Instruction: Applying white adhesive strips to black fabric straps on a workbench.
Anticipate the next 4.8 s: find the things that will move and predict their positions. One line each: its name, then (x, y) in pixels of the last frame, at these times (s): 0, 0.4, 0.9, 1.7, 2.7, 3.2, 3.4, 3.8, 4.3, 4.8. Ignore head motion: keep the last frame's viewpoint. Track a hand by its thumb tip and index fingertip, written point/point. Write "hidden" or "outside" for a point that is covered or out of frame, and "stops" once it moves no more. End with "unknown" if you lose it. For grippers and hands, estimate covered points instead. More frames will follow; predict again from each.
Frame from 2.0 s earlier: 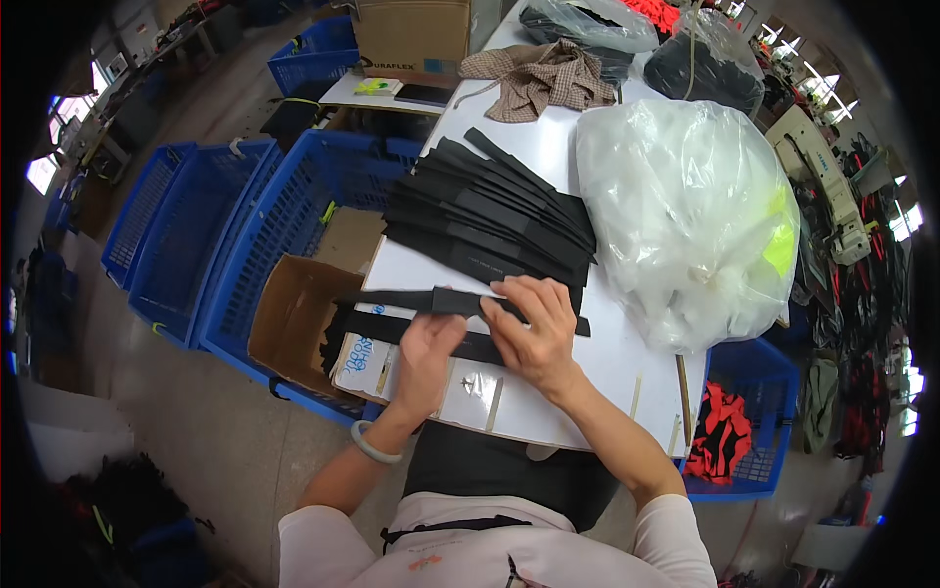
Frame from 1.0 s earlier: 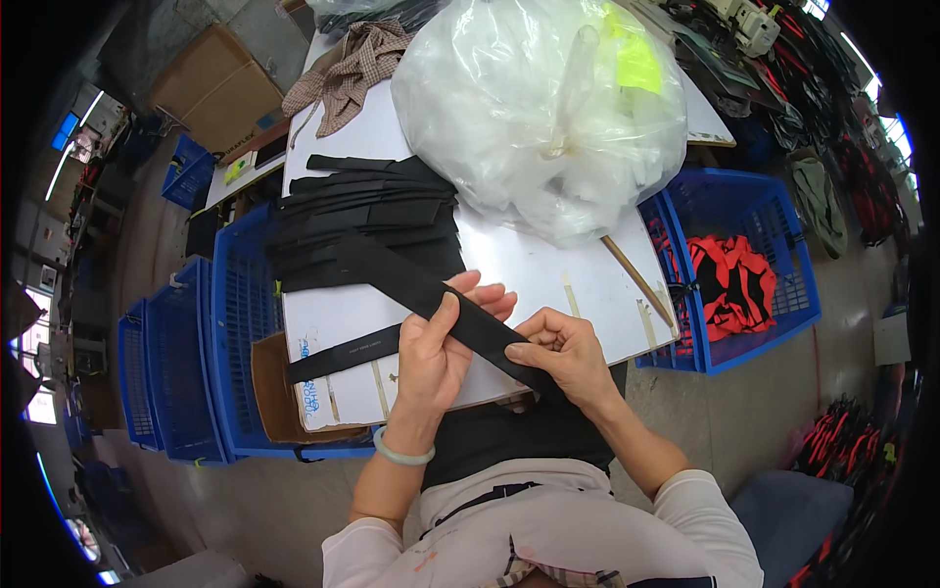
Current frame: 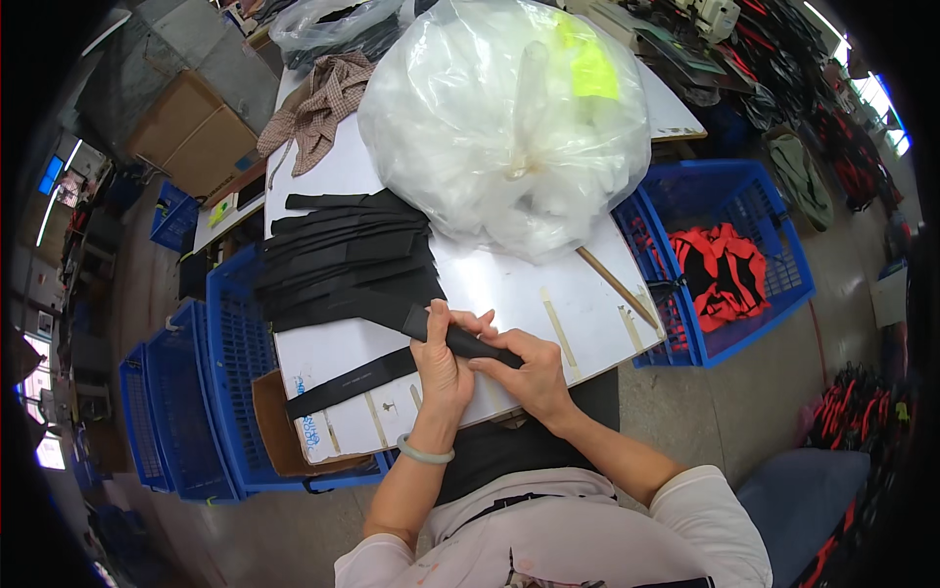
black fabric strap: (426, 325) (427, 352) (426, 358) (433, 349) (426, 350) (418, 350) (413, 354) (412, 353) (407, 360) (386, 356)
translucent white strip: hidden (509, 232) (524, 232) (500, 352) (500, 381) (486, 377) (474, 374) (458, 378) hidden hidden
left hand: (431, 299)/(456, 317) (408, 312)/(433, 340) (432, 329)/(441, 349) (488, 350)/(484, 341) (384, 299)/(414, 325) (385, 315)/(419, 335) (360, 314)/(392, 332) (372, 317)/(404, 336) (364, 323)/(399, 341) (398, 354)/(446, 360)
right hand: (479, 366)/(488, 343) (531, 244)/(532, 239) (549, 242)/(556, 240) (499, 381)/(505, 340) (507, 391)/(519, 377) (473, 380)/(491, 370) (496, 391)/(501, 370) (476, 392)/(480, 381) (466, 413)/(454, 380) (491, 392)/(484, 369)

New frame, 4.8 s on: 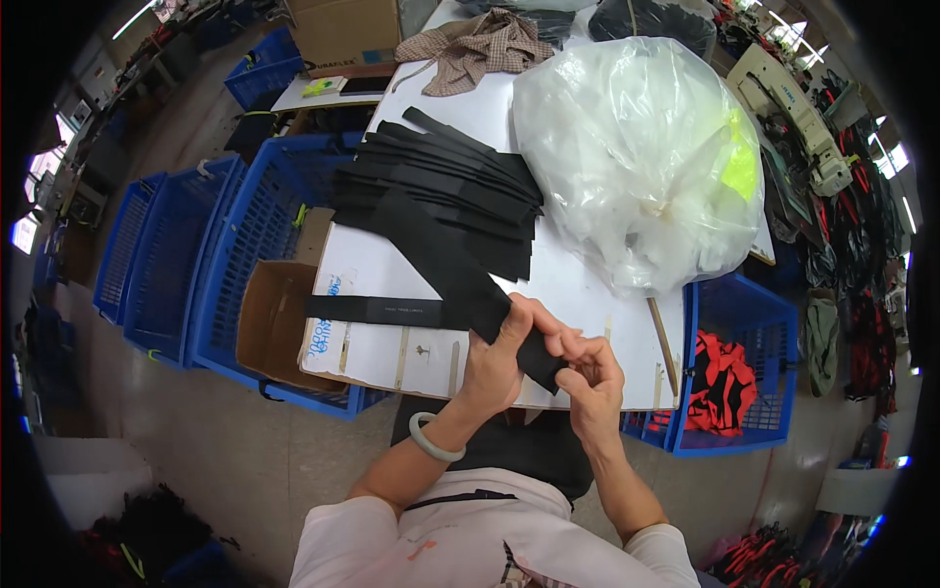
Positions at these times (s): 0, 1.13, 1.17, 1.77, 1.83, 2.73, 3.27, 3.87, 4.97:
black fabric strap: (477, 298) (560, 381) (559, 381) (558, 382) (557, 380) (551, 382) (559, 378) (560, 382) (536, 392)
left hand: (509, 302)/(541, 331) (555, 413)/(585, 381) (556, 410)/(583, 379) (556, 411)/(586, 375) (558, 411)/(588, 375) (570, 414)/(600, 385) (556, 410)/(594, 381) (570, 411)/(596, 383) (542, 409)/(560, 385)
right hand: (548, 380)/(554, 356) (592, 420)/(606, 382) (590, 421)/(603, 383) (593, 416)/(604, 380) (596, 417)/(608, 383) (619, 407)/(631, 384) (628, 389)/(645, 381) (640, 391)/(659, 381) (639, 398)/(650, 389)

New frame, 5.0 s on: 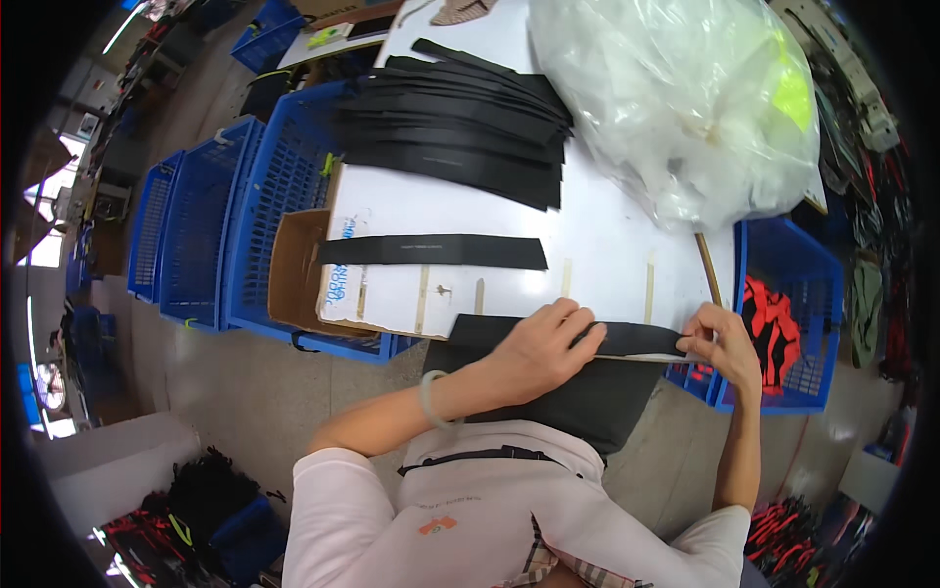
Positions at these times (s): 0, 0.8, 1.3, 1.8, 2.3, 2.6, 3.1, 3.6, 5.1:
black fabric strap: (573, 337) (437, 247) (434, 247) (446, 242) stops
black fabric strap: (452, 168) (452, 168) (449, 167) (460, 196) (528, 202) (534, 195) (535, 211) (529, 253) (545, 231)
left hand: (578, 356)/(598, 331) (433, 263)/(440, 242) (436, 265)/(438, 236) (470, 191)/(494, 178) (522, 163)/(554, 183) (509, 147)/(539, 158) (553, 174)/(559, 221) (545, 207)/(544, 252) (604, 261)/(605, 252)
right hand: (685, 349)/(697, 339) (572, 258)/(577, 252) (476, 176)/(483, 164) (531, 265)/(553, 271) (571, 264)/(580, 260) (570, 261)/(597, 235) (563, 283)/(580, 264) (654, 148)/(657, 153) (593, 296)/(612, 276)

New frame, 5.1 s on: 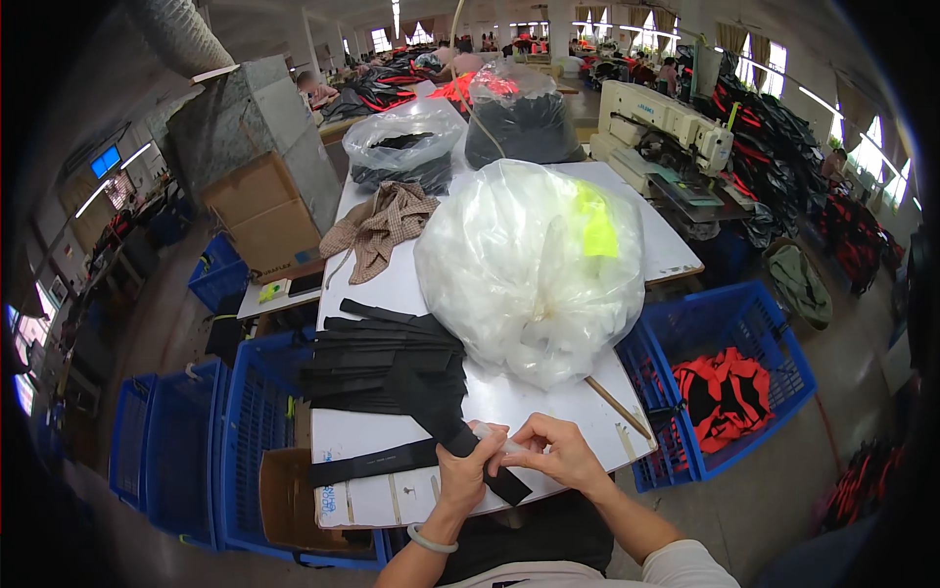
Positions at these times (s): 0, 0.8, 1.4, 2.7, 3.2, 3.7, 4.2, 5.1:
black fabric strap: (455, 434) (444, 436) (439, 446) (428, 437) (456, 452) (543, 474) stops
translucent white strip: (498, 440) (502, 474) (500, 470) hidden hidden hidden hidden hidden
left hand: (502, 437)/(503, 431) (398, 392)/(430, 413) (397, 409)/(430, 432) (419, 414)/(445, 438) (475, 448)/(512, 430) (550, 515)/(558, 477) (541, 512)/(552, 470) (554, 503)/(560, 471)
right hand: (508, 462)/(516, 444) (512, 482)/(522, 474) (489, 476)/(509, 465) (495, 491)/(488, 473) (521, 489)/(525, 473) (576, 484)/(571, 466) (584, 499)/(575, 470) (595, 484)/(580, 465)

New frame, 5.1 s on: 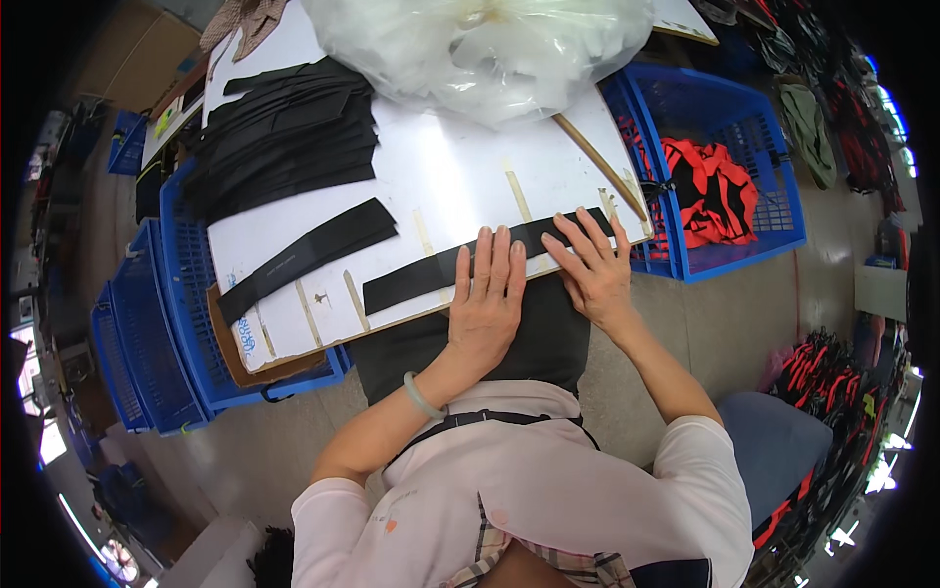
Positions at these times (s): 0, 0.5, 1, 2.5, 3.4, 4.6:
black fabric strap: (492, 256) (491, 254) (483, 255) (353, 263) (305, 259) (305, 259)
black fabric strap: (288, 181) (288, 181) (288, 181) (288, 181) (274, 182) (271, 210)
left hand: (512, 290)/(517, 247) (512, 290)/(517, 248) (525, 273)/(519, 239) (358, 279)/(364, 245) (242, 208)/(252, 189) (262, 192)/(303, 191)

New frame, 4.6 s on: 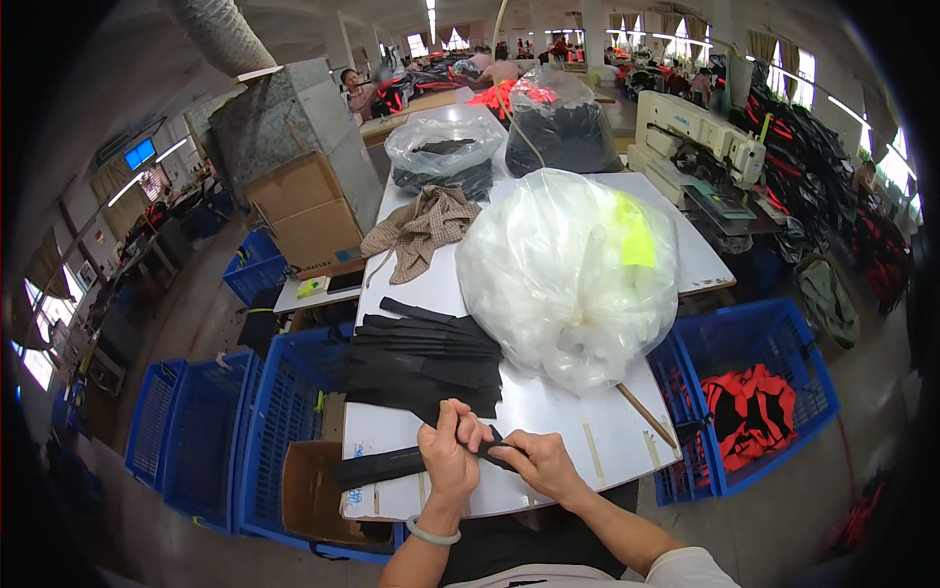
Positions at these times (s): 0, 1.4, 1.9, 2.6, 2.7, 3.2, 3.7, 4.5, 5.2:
black fabric strap: (441, 416) (493, 449) (488, 454) (510, 424) (504, 434) (503, 441) (503, 436) (492, 448) (477, 445)
translucent white strip: hidden hidden hidden (561, 422) (552, 447) (535, 446) (542, 451) (537, 459) (534, 477)
left hand: (444, 404)/(469, 412) (496, 417)/(504, 440) (490, 424)/(495, 446) (544, 425)/(550, 406) (545, 443)/(550, 422) (542, 447)/(542, 429) (543, 446)/(542, 431) (483, 411)/(495, 433) (455, 412)/(479, 433)
right hand: (492, 456)/(503, 454) (560, 345)/(561, 343) (583, 341)/(581, 344) (597, 423)/(589, 428) (587, 440)/(580, 443) (558, 461)/(555, 447) (539, 470)/(548, 453) (547, 473)/(552, 468) (526, 482)/(542, 473)

